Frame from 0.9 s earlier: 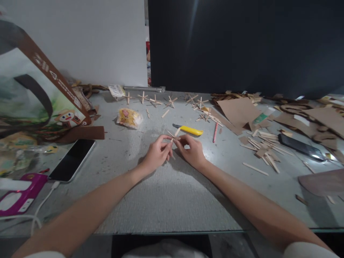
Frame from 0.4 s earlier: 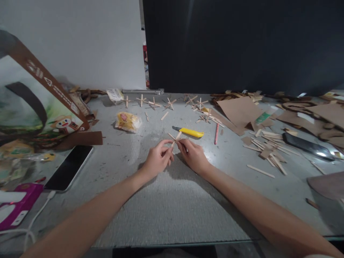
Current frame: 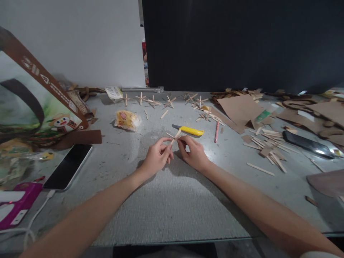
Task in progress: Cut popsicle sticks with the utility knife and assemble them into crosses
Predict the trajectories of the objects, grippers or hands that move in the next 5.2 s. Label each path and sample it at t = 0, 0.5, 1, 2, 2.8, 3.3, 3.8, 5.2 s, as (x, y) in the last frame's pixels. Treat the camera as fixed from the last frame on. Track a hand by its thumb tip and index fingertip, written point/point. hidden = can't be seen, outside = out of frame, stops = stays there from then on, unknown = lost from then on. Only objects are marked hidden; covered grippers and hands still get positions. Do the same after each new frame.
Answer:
left hand: (175, 144)/(173, 142) (174, 144)/(173, 141) (169, 147)/(173, 141) (170, 147)/(172, 142) (175, 147)/(173, 142) (176, 147)/(174, 141) (172, 150)/(176, 141) (171, 147)/(175, 153)
right hand: (179, 143)/(175, 142) (180, 144)/(175, 141) (180, 145)/(175, 141) (179, 146)/(175, 141) (177, 144)/(173, 143) (179, 143)/(174, 143) (182, 143)/(181, 143) (180, 147)/(180, 148)

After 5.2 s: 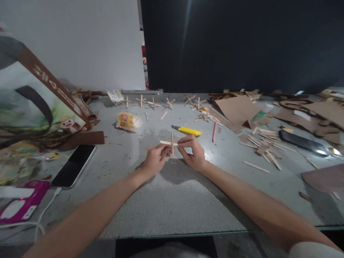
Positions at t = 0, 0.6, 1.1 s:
wooden popsicle stick cross: (173, 145) (167, 137) (176, 132)
left hand: (170, 146)/(173, 152) (170, 142)/(171, 145) (165, 137)/(164, 136)
right hand: (179, 146)/(179, 147) (180, 140)/(177, 138) (175, 137)/(177, 144)

